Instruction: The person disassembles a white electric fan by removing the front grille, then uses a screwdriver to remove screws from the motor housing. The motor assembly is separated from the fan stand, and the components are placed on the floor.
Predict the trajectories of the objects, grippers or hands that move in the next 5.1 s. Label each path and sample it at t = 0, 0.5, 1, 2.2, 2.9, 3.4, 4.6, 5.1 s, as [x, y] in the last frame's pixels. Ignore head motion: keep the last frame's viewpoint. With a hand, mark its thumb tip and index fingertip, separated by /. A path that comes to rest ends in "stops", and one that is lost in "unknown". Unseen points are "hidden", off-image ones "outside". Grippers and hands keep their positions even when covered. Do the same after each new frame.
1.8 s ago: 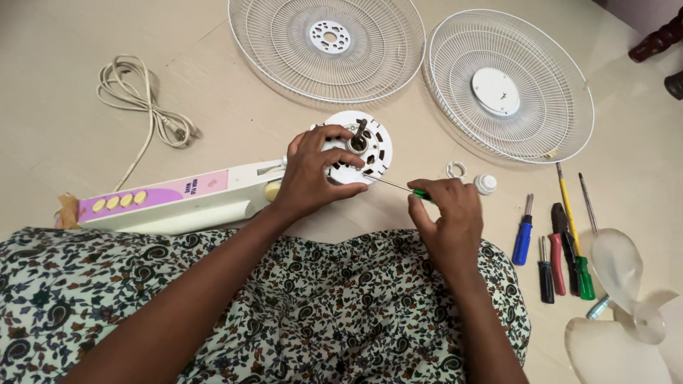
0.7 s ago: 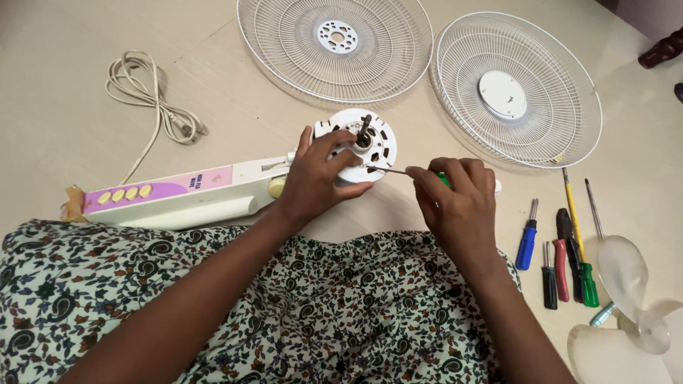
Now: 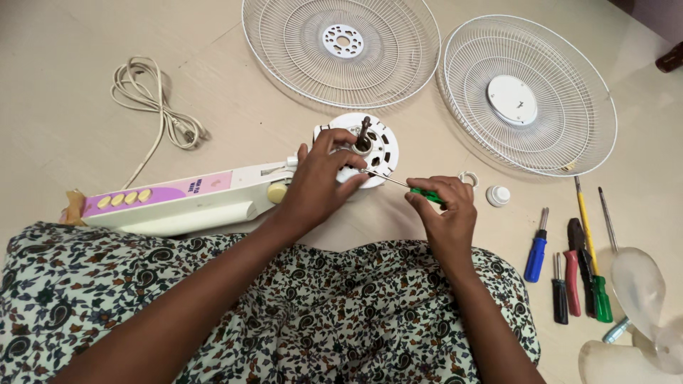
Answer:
green-handled screwdriver: [416, 191] [414, 187] [371, 177] [414, 190] [421, 184] [423, 196] [425, 173] [421, 191]
right hand: [409, 197]/[411, 183] [392, 188]/[397, 179] [370, 177]/[371, 165] [409, 194]/[411, 189] [428, 192]/[426, 177] [417, 197]/[423, 193] [432, 180]/[432, 171] [417, 198]/[421, 190]

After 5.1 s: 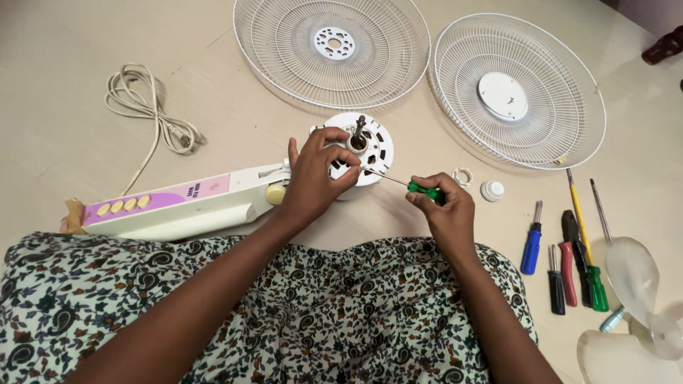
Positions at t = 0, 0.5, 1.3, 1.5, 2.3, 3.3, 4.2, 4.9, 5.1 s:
green-handled screwdriver: [414, 188] [415, 174] [378, 164] [475, 163] [519, 164] [383, 202] [363, 140] [354, 145] [349, 151]
left hand: [358, 174]/[352, 167] [361, 167]/[356, 163] [353, 168]/[351, 162] [358, 174]/[349, 161] [366, 188]/[334, 116] [360, 212]/[351, 127] [357, 208]/[336, 125] stops
right hand: [411, 195]/[414, 187] [399, 179]/[403, 171] [386, 165]/[382, 156] [460, 170]/[461, 169] [508, 171]/[501, 176] [385, 206]/[391, 204] [367, 137]/[373, 123] [358, 137]/[356, 116] [358, 136]/[361, 123]

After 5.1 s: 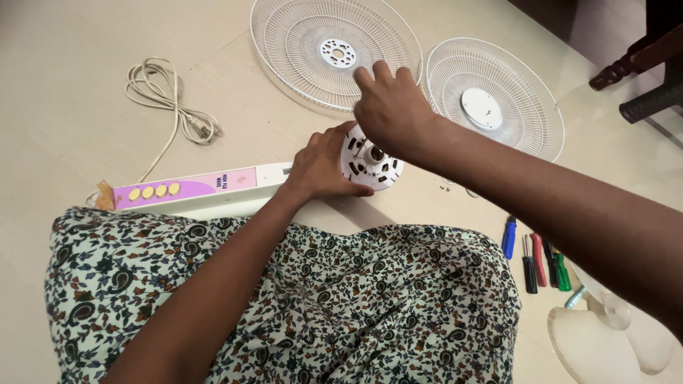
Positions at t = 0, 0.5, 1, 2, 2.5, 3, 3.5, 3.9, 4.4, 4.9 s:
green-handled screwdriver: [364, 143] [379, 137] [375, 141] [378, 140] [399, 166] [379, 174] [373, 180] [381, 179] [377, 164] [461, 159]
left hand: [369, 194]/[351, 123] [368, 193]/[351, 120] [368, 194]/[351, 120] [369, 192]/[350, 120] [367, 185]/[354, 146] [367, 181]/[353, 142] [365, 181]/[355, 143] [363, 173]/[358, 152] [357, 170]/[352, 163] [370, 191]/[362, 123]
right hand: [373, 130]/[376, 119] [382, 135]/[407, 123] [382, 139]/[407, 133] [385, 135]/[408, 132] [405, 163]/[418, 163] [387, 177]/[393, 188] [379, 178]/[374, 192] [388, 179]/[382, 188] [356, 164]/[361, 170] [442, 165]/[442, 165]

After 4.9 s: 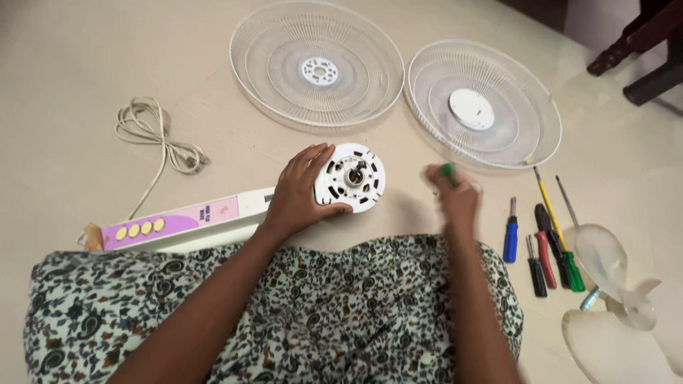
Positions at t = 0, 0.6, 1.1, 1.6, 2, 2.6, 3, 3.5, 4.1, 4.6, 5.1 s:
green-handled screwdriver: [446, 169] [465, 194] [464, 194] [461, 167] [404, 183] [396, 183] [393, 183] [373, 159] [361, 165] [371, 151] [388, 195]
white fan body with motor housing and pink panel: [249, 210] [257, 194] [255, 193] [252, 194] [249, 200] stops
left hand: [349, 212]/[332, 145] [348, 229]/[340, 147] [347, 222]/[337, 147] [345, 222]/[336, 148] stops
right hand: [426, 176]/[427, 176] [458, 206]/[462, 201] [457, 204]/[462, 197] [465, 174]/[459, 173] [403, 186]/[406, 180] [397, 185]/[400, 183] [396, 183]/[404, 186] [377, 156]/[379, 149] [368, 148]/[373, 143] [386, 143]/[381, 132] [397, 199]/[395, 200]

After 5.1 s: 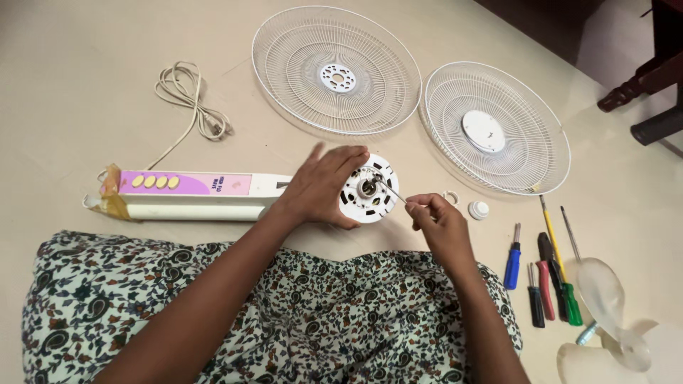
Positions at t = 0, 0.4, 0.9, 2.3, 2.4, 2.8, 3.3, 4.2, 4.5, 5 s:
green-handled screwdriver: [403, 201] [401, 204] [396, 209] [396, 215] [395, 212] [398, 207] [416, 224] [442, 161] [495, 200] [502, 207]
white fan body with motor housing and pink panel: [259, 192] [263, 190] [266, 188] [267, 190] [269, 188] [270, 188] [276, 192] [294, 179] [285, 183] [284, 185]
left hand: [355, 226]/[366, 151] [357, 222]/[372, 154] [359, 221]/[371, 161] [369, 170]/[370, 156] [369, 169]/[371, 153] [373, 164]/[371, 151] [381, 205]/[374, 194] [397, 163]/[405, 157] [377, 210]/[390, 176] [349, 223]/[381, 170]
right hand: [413, 206]/[409, 206] [408, 204]/[404, 208] [404, 205]/[397, 207] [399, 206]/[397, 209] [398, 205]/[397, 208] [402, 201]/[398, 204] [418, 221]/[428, 241] [409, 168]/[427, 175] [464, 205]/[482, 207] [470, 211]/[481, 215]

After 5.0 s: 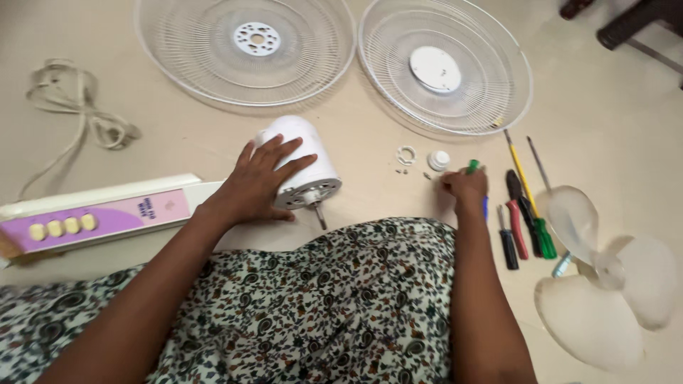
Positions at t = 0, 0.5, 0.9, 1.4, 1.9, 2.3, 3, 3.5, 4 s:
green-handled screwdriver: [473, 164] [346, 149] [350, 116] [351, 113] [349, 111] [345, 118] [323, 144] stops
white fan body with motor housing and pink panel: [198, 198] [183, 192] [171, 174] [171, 167] [176, 165] [172, 159] [177, 167] [170, 167] [168, 166]
left hand: [291, 222]/[312, 156] [273, 204]/[261, 136] [258, 156]/[254, 121] [261, 143]/[252, 126] [273, 181]/[263, 105] [270, 169]/[252, 99] [267, 183]/[254, 114] [257, 182]/[254, 133] [257, 182]/[250, 136]
right hand: [439, 175]/[452, 177] [328, 180]/[339, 169] [317, 131]/[342, 139] [317, 124]/[341, 134] [315, 121]/[341, 131] [311, 149]/[335, 132] [293, 194]/[306, 119] [288, 191]/[305, 117] [287, 190]/[311, 139]

